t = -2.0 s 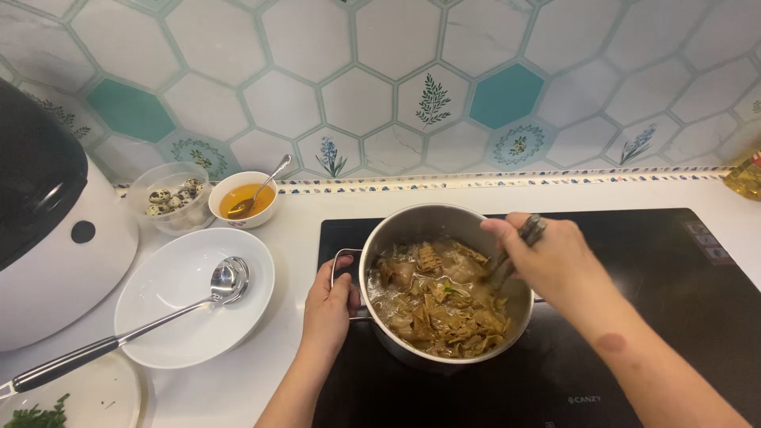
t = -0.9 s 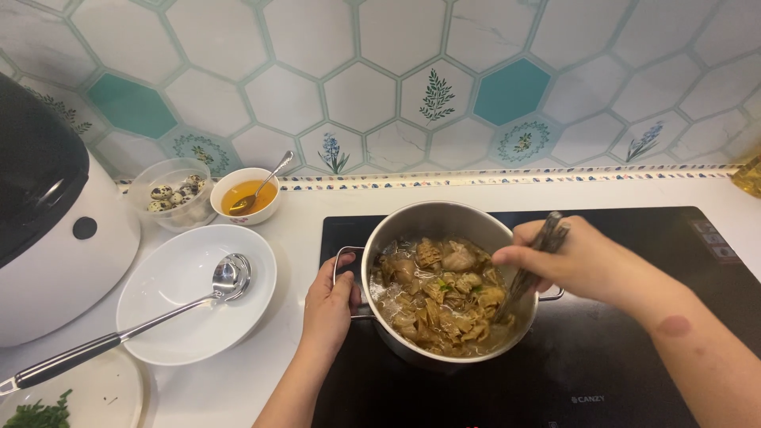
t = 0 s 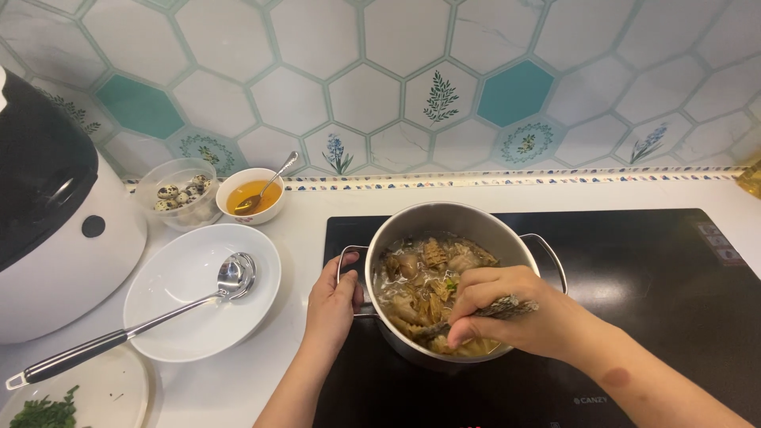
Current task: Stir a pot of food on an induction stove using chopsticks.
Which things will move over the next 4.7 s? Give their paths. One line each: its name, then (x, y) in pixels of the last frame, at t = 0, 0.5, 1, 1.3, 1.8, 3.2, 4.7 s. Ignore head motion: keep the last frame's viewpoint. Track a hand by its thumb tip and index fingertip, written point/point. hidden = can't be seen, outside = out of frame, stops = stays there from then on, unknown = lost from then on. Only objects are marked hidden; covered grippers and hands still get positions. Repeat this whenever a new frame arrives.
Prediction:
pair of dark patterned chopsticks: (473, 319) (511, 273) (507, 283) (510, 279) (525, 269) (538, 235) (564, 256)
right hand: (454, 342)/(450, 330) (510, 251)/(501, 264) (504, 255)/(497, 271) (487, 288)/(485, 286) (510, 252)/(505, 262) (510, 212)/(515, 225) (535, 238)/(550, 253)

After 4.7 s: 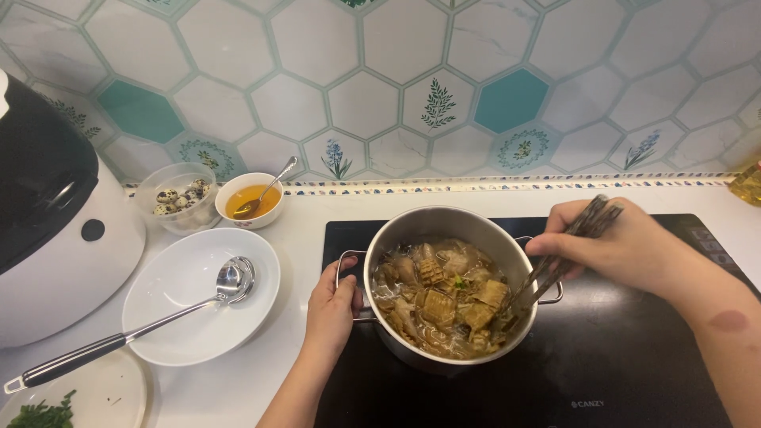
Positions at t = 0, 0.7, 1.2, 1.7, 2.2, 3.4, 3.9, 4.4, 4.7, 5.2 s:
pair of dark patterned chopsticks: (559, 258) (527, 256) (527, 270) (454, 303) (467, 288) (446, 268) (463, 245) (496, 237) (526, 220) (533, 234)
right hand: (530, 240)/(546, 256) (507, 235)/(508, 253) (518, 246)/(516, 264) (440, 308)/(440, 307) (462, 256)/(461, 279) (431, 256)/(447, 270) (453, 240)/(455, 246) (474, 224)/(495, 240) (510, 194)/(513, 211) (507, 193)/(516, 212)

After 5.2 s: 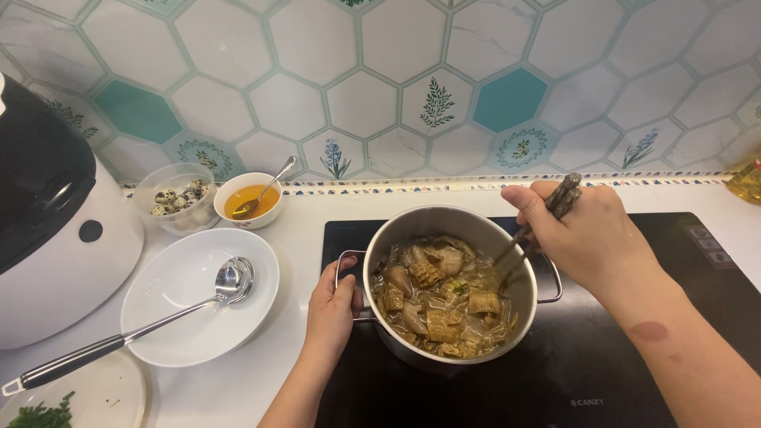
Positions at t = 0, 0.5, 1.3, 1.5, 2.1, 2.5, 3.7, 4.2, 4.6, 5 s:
pair of dark patterned chopsticks: (530, 232) (540, 229) (514, 284) (541, 258) (504, 273) (479, 296) (511, 255) (521, 230) (506, 258) (516, 239)
right hand: (504, 191)/(514, 211) (525, 193)/(529, 219) (503, 260)/(520, 268) (524, 249)/(535, 254) (490, 257)/(501, 272) (473, 277)/(476, 288) (496, 232)/(497, 251) (517, 206)/(511, 221) (502, 226)/(502, 247) (511, 216)/(510, 233)

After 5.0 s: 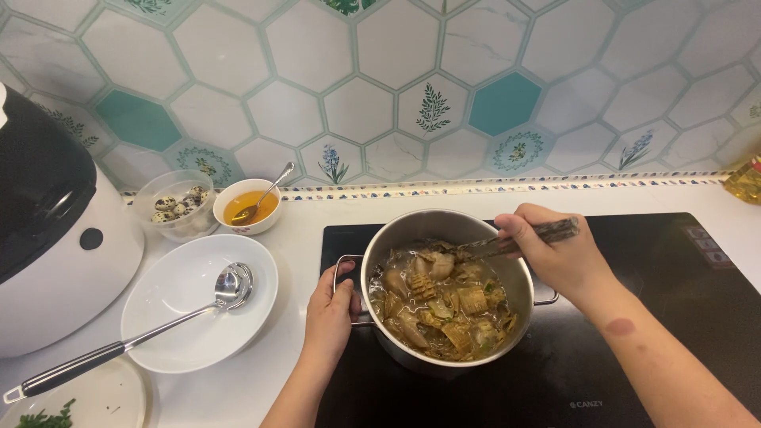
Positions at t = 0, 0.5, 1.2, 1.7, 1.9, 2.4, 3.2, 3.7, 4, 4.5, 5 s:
pair of dark patterned chopsticks: (511, 241) (512, 236) (512, 245) (519, 265) (539, 251) (526, 270) (528, 268) (522, 285) (531, 269) (543, 254) (513, 291)
right hand: (506, 219)/(505, 235) (500, 213)/(500, 227) (490, 221)/(501, 244) (512, 235)/(511, 255) (525, 218)/(523, 241) (505, 241)/(500, 254) (499, 238)/(514, 264) (537, 242)/(541, 249) (518, 254)/(530, 260) (518, 241)/(534, 253) (505, 295)/(509, 292)

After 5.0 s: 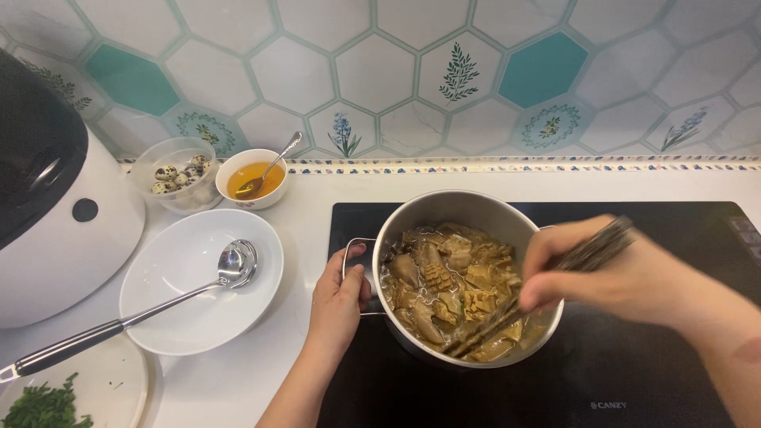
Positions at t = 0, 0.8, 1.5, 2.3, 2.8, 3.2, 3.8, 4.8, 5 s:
pair of dark patterned chopsticks: (537, 291) (472, 296) (486, 290) (479, 261) (477, 259) (485, 238) (508, 239) (550, 258) (556, 263)
right hand: (528, 296)/(532, 291) (460, 297)/(463, 299) (465, 283)/(469, 288) (479, 256)/(477, 260) (475, 250)/(477, 255) (473, 240)/(471, 240) (491, 232)/(495, 237) (527, 228)/(537, 253) (540, 227)/(534, 239)

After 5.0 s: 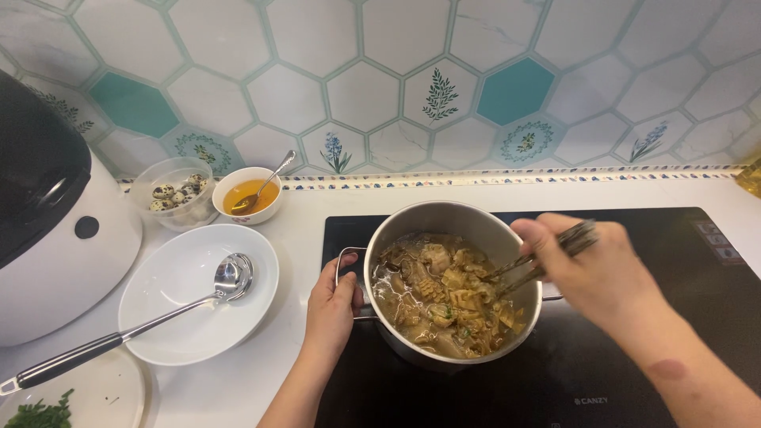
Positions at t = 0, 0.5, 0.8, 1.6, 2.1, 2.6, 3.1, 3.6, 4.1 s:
pair of dark patterned chopsticks: (537, 262) (522, 267) (584, 240) (504, 292) (544, 266) (556, 274) (547, 278) (551, 285) (554, 285)
right hand: (521, 229)/(517, 241) (509, 242)/(508, 255) (579, 213)/(583, 222) (472, 265)/(488, 290) (535, 234)/(541, 260) (542, 235)/(546, 268) (519, 263)/(527, 281) (533, 257)/(531, 278) (542, 247)/(537, 275)

